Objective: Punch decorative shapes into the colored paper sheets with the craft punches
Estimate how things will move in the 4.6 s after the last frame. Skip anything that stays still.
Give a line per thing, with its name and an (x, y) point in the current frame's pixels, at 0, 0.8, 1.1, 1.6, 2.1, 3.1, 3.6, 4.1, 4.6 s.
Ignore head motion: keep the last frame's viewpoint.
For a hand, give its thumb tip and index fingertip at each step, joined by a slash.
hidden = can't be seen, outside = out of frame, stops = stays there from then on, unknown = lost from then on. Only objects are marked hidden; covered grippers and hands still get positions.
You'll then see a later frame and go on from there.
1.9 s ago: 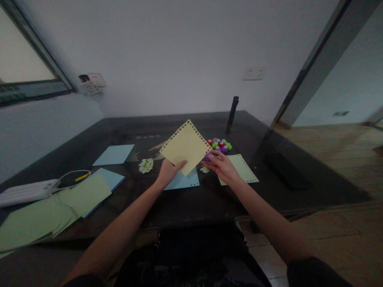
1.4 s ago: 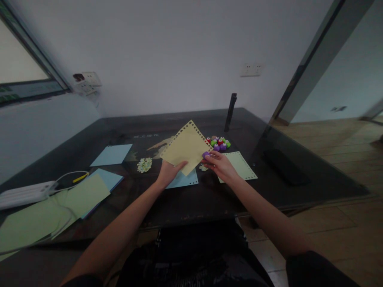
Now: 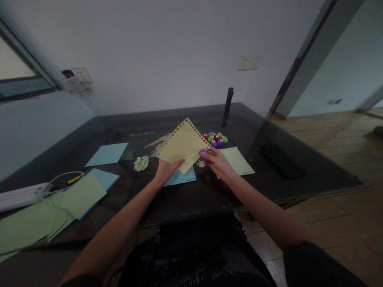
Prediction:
right hand: (201, 154)/(205, 152) (201, 154)/(205, 153) (201, 154)/(205, 153) (201, 154)/(205, 153) (201, 154)/(205, 153) (200, 153)/(201, 151) (204, 148)/(202, 155) (204, 149)/(203, 160) (205, 148)/(204, 158)

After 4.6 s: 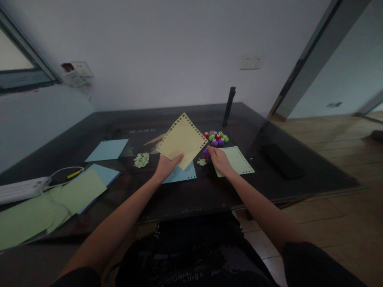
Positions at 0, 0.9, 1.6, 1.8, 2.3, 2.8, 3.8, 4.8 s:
yellow paper sheet: (183, 141) (180, 140) (179, 141) (181, 142) (183, 145) (183, 145) (183, 145) (196, 148)
purple craft punch: (206, 152) (205, 154) (207, 150) (215, 141) (233, 129) (229, 133) (227, 135) hidden
left hand: (182, 155)/(179, 145) (179, 153)/(178, 149) (179, 153)/(178, 152) (179, 153)/(178, 152) (180, 154)/(179, 153) stops
right hand: (207, 146)/(205, 156) (205, 148)/(206, 158) (203, 154)/(202, 147) (211, 143)/(212, 138) (230, 131)/(232, 129) (227, 136)/(228, 133) (229, 138)/(228, 134) (210, 144)/(213, 142)

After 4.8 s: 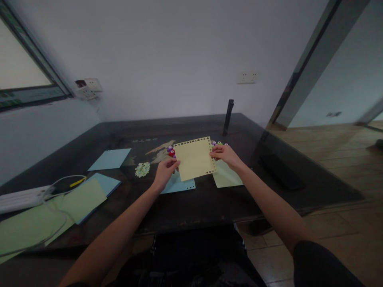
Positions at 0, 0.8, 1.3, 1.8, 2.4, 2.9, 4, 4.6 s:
yellow paper sheet: (195, 159) (229, 161) (231, 172) (231, 172) (231, 172) (232, 172) (225, 172) (225, 172)
left hand: (181, 162)/(180, 163) (213, 162)/(210, 161) (213, 171)/(215, 171) (213, 170)/(214, 169) (214, 172)/(215, 171) (215, 164)/(214, 157) (174, 161)/(178, 159) (171, 173)/(169, 162)
right hand: (208, 155)/(211, 153) (240, 155)/(240, 149) (240, 166)/(237, 163) (240, 167)/(238, 165) (240, 168)/(239, 167) (244, 164)/(241, 163) (224, 159)/(221, 159) (186, 168)/(187, 161)

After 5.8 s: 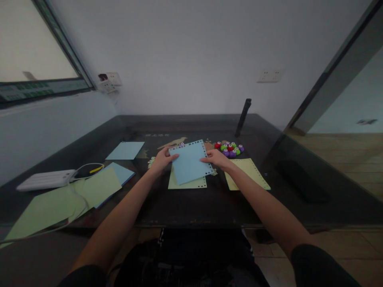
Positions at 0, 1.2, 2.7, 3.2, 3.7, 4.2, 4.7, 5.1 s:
blue paper sheet with punched edges: (191, 162) (211, 136) (224, 139) (226, 138) (223, 138) (221, 139) stops
red craft punch: (183, 150) (183, 150) (186, 148) (208, 159) stops
right hand: (200, 161)/(200, 160) (215, 147)/(216, 148) (223, 155)/(224, 151) (222, 154)/(222, 151) (220, 155)/(220, 154) (218, 156)/(218, 154) stops

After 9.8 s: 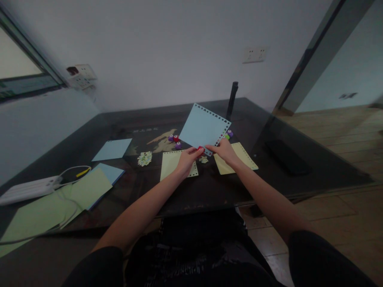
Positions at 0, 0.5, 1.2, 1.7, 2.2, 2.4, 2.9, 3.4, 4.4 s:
blue paper sheet with punched edges: (203, 128) (203, 127) (203, 128) (204, 127) (204, 125) (202, 128) (203, 126) (208, 121) (242, 110)
red craft punch: (200, 149) (201, 149) (201, 150) (201, 149) (202, 150) (203, 151) (202, 150) (203, 150) (207, 138)
left hand: (204, 149)/(204, 150) (205, 150)/(202, 151) (204, 150)/(202, 151) (204, 150)/(201, 149) (204, 150)/(201, 150) (205, 151)/(203, 151) (205, 151)/(201, 150) (207, 153)/(205, 150) (211, 143)/(209, 140)
right hand: (206, 146)/(207, 146) (206, 147)/(206, 144) (206, 146)/(207, 145) (206, 145)/(208, 144) (206, 144)/(208, 142) (206, 144)/(207, 142) (207, 143)/(208, 141) (211, 139)/(211, 137) (238, 128)/(238, 128)

